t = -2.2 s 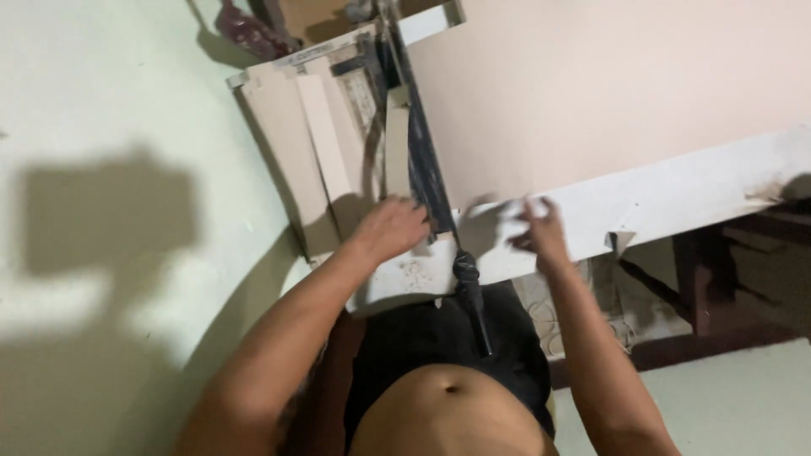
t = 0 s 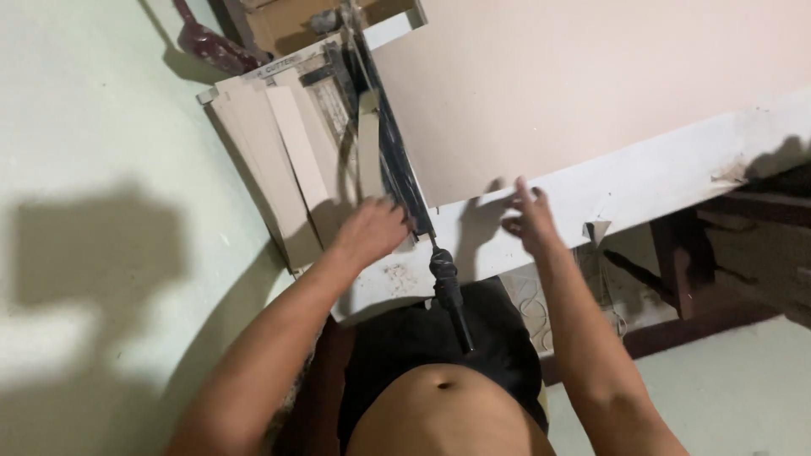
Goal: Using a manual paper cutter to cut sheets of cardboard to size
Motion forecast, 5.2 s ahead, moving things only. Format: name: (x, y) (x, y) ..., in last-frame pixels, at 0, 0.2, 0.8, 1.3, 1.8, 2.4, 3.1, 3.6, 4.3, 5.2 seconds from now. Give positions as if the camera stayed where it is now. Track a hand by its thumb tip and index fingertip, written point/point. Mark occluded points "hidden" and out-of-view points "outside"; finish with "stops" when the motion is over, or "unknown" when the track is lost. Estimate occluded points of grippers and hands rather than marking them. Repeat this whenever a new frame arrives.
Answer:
large beige cardboard sheet: (589, 82) (583, 95) (566, 92) (571, 86) (571, 86) (577, 82) (558, 88) (553, 84) (563, 70) (575, 76)
paper cutter blade arm with black handle: (422, 203) (422, 203) (422, 203) (420, 180) (424, 204) (424, 204) (424, 204) (422, 196) (420, 205) (420, 205)
narrow cardboard strip: (369, 149) (293, 158) hidden hidden hidden hidden hidden hidden hidden hidden
narrow cardboard strip: hidden hidden hidden hidden hidden hidden hidden hidden (382, 129) (296, 153)
left hand: (389, 226)/(391, 230) (314, 239)/(321, 242) (410, 196)/(380, 132) (403, 198)/(379, 136) (400, 186)/(403, 183) (423, 220)/(425, 231) (349, 211)/(358, 189) (398, 190)/(373, 135) (397, 175)/(402, 172) (323, 240)/(325, 225)
right hand: (518, 178)/(525, 188) (538, 184)/(540, 197) (493, 183)/(493, 198) (439, 268)/(447, 235) (479, 218)/(472, 220) (527, 171)/(530, 180) (496, 181)/(493, 188) (447, 244)/(456, 219) (451, 243)/(448, 222) (519, 172)/(539, 190)

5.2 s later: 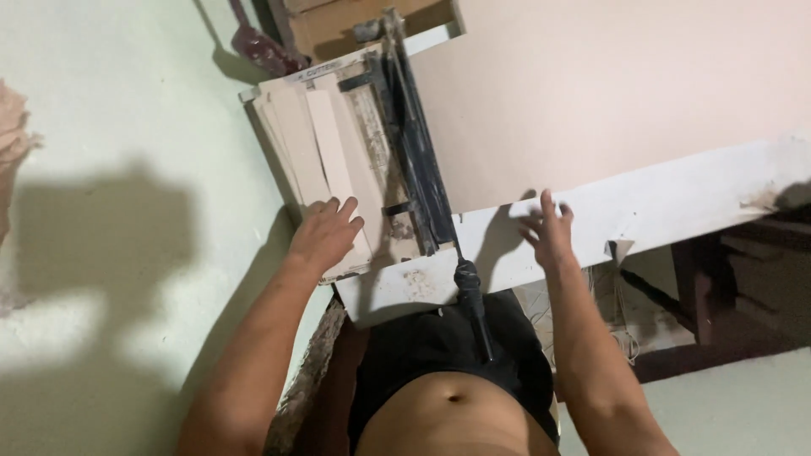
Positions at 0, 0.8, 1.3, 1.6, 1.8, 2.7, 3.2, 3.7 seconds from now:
large beige cardboard sheet: (608, 95) (579, 114) (600, 111) (600, 111) (614, 109) (591, 109) (602, 106) (603, 105)
narrow cardboard strip: hidden hidden hidden hidden hidden hidden (417, 135) (344, 156)
left hand: (349, 240)/(352, 225) (426, 207)/(407, 147) (425, 207)/(409, 147) (423, 175)/(425, 167) (411, 233)/(410, 242) (429, 206)/(409, 152) (429, 208)/(419, 151) (394, 245)/(393, 250)
right hand: (546, 186)/(564, 204) (500, 206)/(498, 222) (456, 288)/(467, 250) (472, 292)/(479, 260) (545, 191)/(554, 201) (486, 228)/(492, 220) (458, 301)/(474, 253) (543, 183)/(552, 198)

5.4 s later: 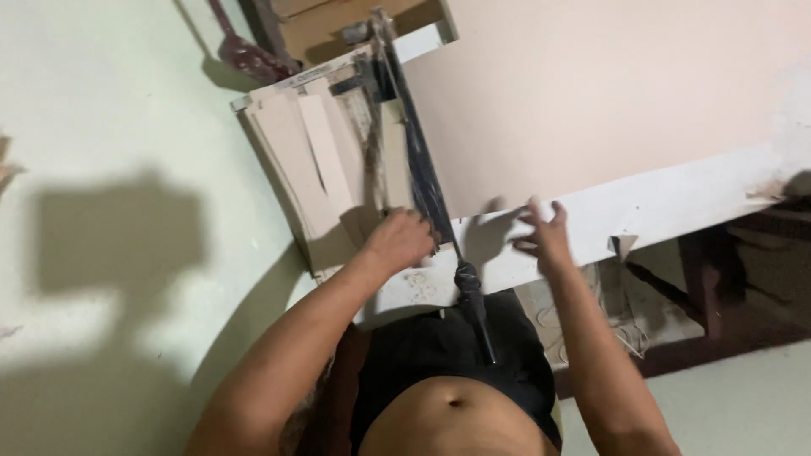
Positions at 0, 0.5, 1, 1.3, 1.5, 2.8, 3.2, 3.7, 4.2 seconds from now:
large beige cardboard sheet: (589, 101) (573, 111) (565, 107) (569, 99) (569, 99) (538, 102) (548, 101) (548, 101) (653, 145)
paper cutter blade arm with black handle: (446, 215) (446, 215) (442, 212) (444, 196) (444, 209) (438, 201) (442, 187) (440, 218) (440, 218)
narrow cardboard strip: hidden hidden hidden hidden hidden hidden (411, 140) (394, 169) (317, 172)
left hand: (410, 239)/(407, 247) (409, 215)/(404, 172) (425, 208)/(404, 146) (433, 205)/(408, 147) (418, 205)/(439, 175) (422, 210)/(403, 148) (421, 211)/(404, 148) (418, 257)/(417, 256) (341, 270)/(355, 255)
right hand: (530, 199)/(550, 202) (514, 208)/(514, 215) (442, 313)/(467, 254) (461, 294)/(472, 250) (466, 294)/(480, 254) (446, 290)/(462, 257) (451, 278)/(462, 249) (547, 182)/(557, 194) outside

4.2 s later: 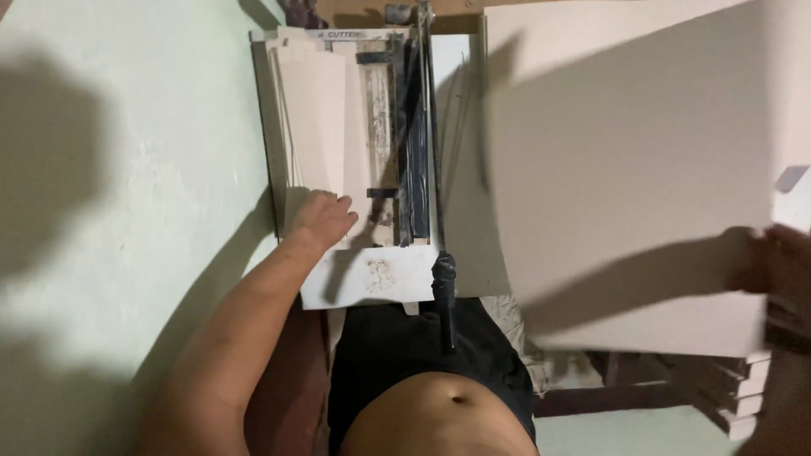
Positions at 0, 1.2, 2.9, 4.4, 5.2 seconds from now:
large beige cardboard sheet: (634, 196) (541, 156) (553, 151) (547, 139) (542, 146)
left hand: (323, 232)/(341, 222) (400, 224)/(403, 202) (391, 223)/(389, 228) (437, 191)/(428, 182) (427, 196)/(416, 149)
right hand: outside/(788, 234) (484, 230)/(483, 243) (519, 219)/(523, 229) (467, 265)/(472, 248) (498, 215)/(493, 220)

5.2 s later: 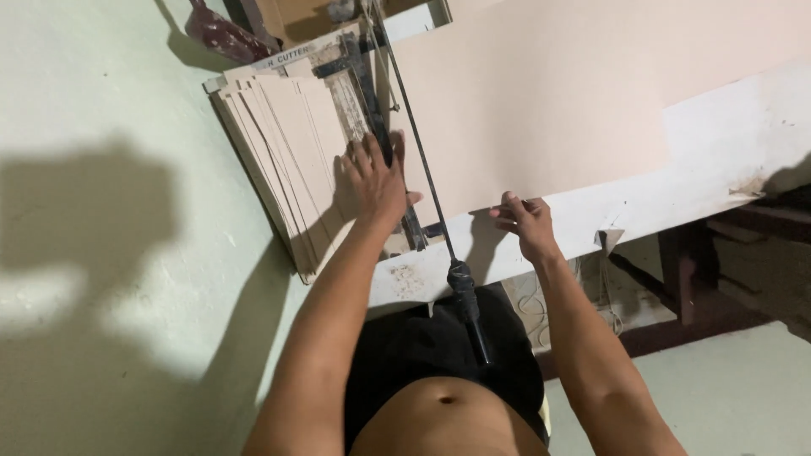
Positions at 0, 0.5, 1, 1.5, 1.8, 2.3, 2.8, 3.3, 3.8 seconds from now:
large beige cardboard sheet: (532, 111) (519, 99) (533, 107) (527, 106) (516, 115) (508, 107) (504, 105) (504, 102) (509, 112)
narrow cardboard strip: hidden hidden (408, 136) (324, 150) (328, 143) (328, 143) (328, 143) hidden hidden
narrow cardboard strip: hidden hidden hidden hidden hidden hidden (403, 136) (352, 179) (333, 148)
left hand: (421, 199)/(396, 153) (412, 201)/(391, 138) (427, 209)/(428, 186) (360, 234)/(373, 222) (416, 202)/(396, 147) (418, 205)/(397, 141) (415, 172)/(404, 157) (402, 263)/(397, 271) (358, 244)/(387, 215)
right hand: (506, 193)/(504, 198) (433, 319)/(458, 259) (462, 307)/(483, 254) (531, 189)/(536, 201) (492, 198)/(487, 210) (439, 306)/(466, 252) (459, 292)/(469, 257) (435, 131)/(422, 137) (532, 184)/(533, 198)

